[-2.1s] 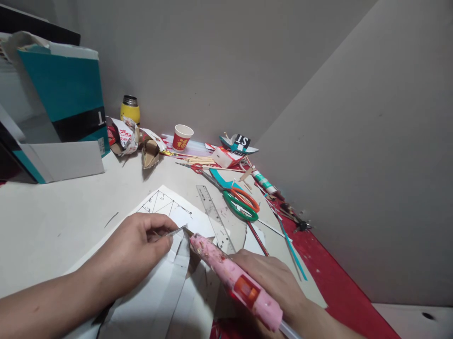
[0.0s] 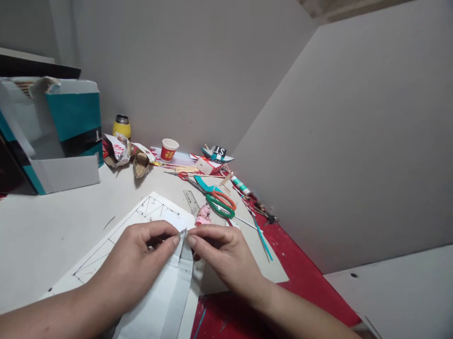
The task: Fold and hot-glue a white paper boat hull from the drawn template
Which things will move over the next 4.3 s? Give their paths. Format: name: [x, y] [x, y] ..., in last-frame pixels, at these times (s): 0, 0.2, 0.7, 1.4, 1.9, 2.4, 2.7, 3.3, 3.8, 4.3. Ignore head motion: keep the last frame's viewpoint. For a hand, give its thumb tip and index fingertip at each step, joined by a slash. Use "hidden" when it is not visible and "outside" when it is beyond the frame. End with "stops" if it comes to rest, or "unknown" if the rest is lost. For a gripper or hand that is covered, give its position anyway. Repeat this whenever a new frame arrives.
white paper boat hull: [159, 303] [160, 303] [158, 305] [155, 305] [157, 305] [156, 306] [161, 306] [161, 307] [157, 314] [159, 325]
left hand: [182, 237]/[191, 241] [182, 236]/[192, 241] [180, 238]/[186, 250] [181, 237]/[185, 249] [183, 239]/[189, 247] [181, 239]/[185, 249] [180, 241]/[184, 248] [178, 242]/[182, 252] [177, 244]/[179, 254] [178, 251]/[177, 258]
right hand: [186, 238]/[180, 242] [185, 241]/[184, 238] [183, 244]/[183, 241] [193, 227]/[186, 235] [189, 231]/[182, 233] [180, 252]/[178, 246] [182, 245]/[177, 249] [181, 244]/[174, 252] [177, 247]/[181, 258] [179, 252]/[184, 265]

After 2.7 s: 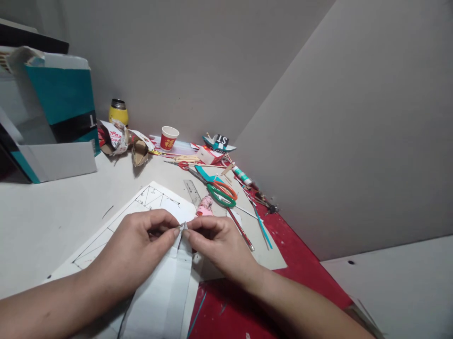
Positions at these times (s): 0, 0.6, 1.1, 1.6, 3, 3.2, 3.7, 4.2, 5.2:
pink hot glue gun: [205, 207] [205, 207] [205, 207] [205, 207] [247, 205] [237, 218] [249, 228] [255, 235] [247, 258]
white paper boat hull: [161, 294] [161, 295] [157, 301] [159, 312] [137, 279] [139, 275] [156, 296] [169, 296] [141, 300]
left hand: [180, 230]/[184, 237] [178, 230]/[182, 240] [177, 232]/[179, 243] [179, 240]/[177, 247] [171, 225]/[168, 229] [177, 227]/[171, 232] [171, 241]/[178, 250] [176, 246]/[178, 260] [182, 241]/[179, 246]
right hand: [182, 234]/[177, 237] [181, 233]/[174, 240] [177, 236]/[181, 246] [179, 241]/[184, 254] [246, 213]/[232, 223] [230, 235]/[202, 221] [243, 245]/[233, 252] [248, 256]/[234, 263] [234, 270]/[238, 267]

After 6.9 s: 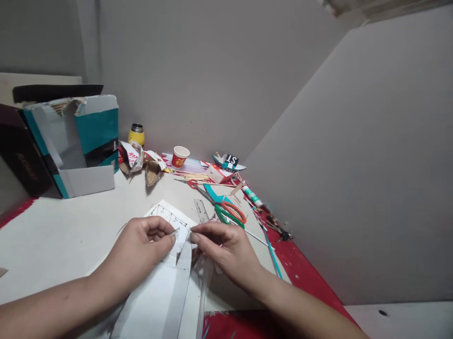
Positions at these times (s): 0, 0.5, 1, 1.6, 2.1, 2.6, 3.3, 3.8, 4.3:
pink hot glue gun: [217, 236] [208, 224] [208, 224] [208, 224] hidden hidden hidden hidden hidden
right hand: [191, 237]/[187, 238] [184, 246]/[174, 249] [185, 246]/[183, 260] [185, 246]/[187, 263] [179, 237]/[184, 250] [180, 240]/[178, 247] [183, 239]/[181, 247] stops

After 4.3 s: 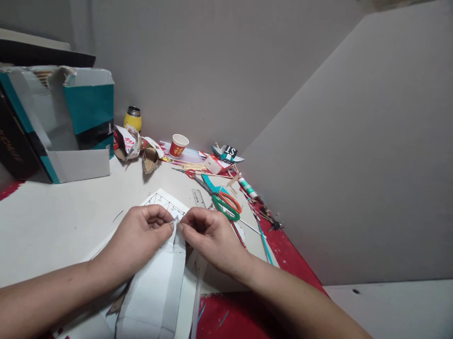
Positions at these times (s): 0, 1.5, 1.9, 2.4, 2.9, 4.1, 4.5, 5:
right hand: [185, 229]/[185, 236] [185, 228]/[186, 236] [182, 228]/[180, 219] [181, 228]/[178, 226] [178, 229]/[185, 227] [179, 220]/[181, 224] [181, 220]/[182, 221] [183, 222]/[185, 222]

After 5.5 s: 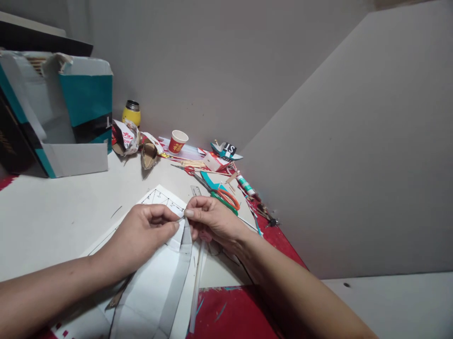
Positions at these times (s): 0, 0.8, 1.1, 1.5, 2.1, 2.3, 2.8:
white paper boat hull: [156, 281] [147, 255] [172, 221] [183, 214] [185, 215] [172, 213] [167, 208]
left hand: [181, 226]/[181, 231] [162, 195]/[159, 194] [160, 184]/[160, 181] [168, 184]/[184, 187] [159, 180]/[151, 173] [168, 200]/[170, 196] [155, 201]/[158, 206]
right hand: [183, 212]/[188, 216] [158, 239]/[161, 242] [176, 225]/[170, 221] [184, 212]/[170, 198] [185, 204]/[184, 208] [173, 201]/[167, 202] [173, 203]/[167, 204]

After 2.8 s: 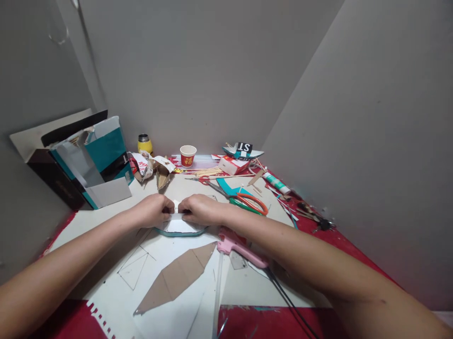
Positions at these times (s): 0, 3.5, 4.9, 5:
pink hot glue gun: [236, 248] [236, 248] [276, 205] [277, 208]
white paper boat hull: [178, 224] [170, 220] stops
brown cardboard hull template: [178, 276] [178, 276] [214, 275] [215, 277]
left hand: [168, 218]/[171, 222] [225, 305]/[237, 288] [217, 244]/[211, 239] [218, 247]/[212, 236]
right hand: [186, 217]/[182, 219] [268, 235]/[272, 254] [281, 209]/[281, 204] [280, 210]/[281, 204]

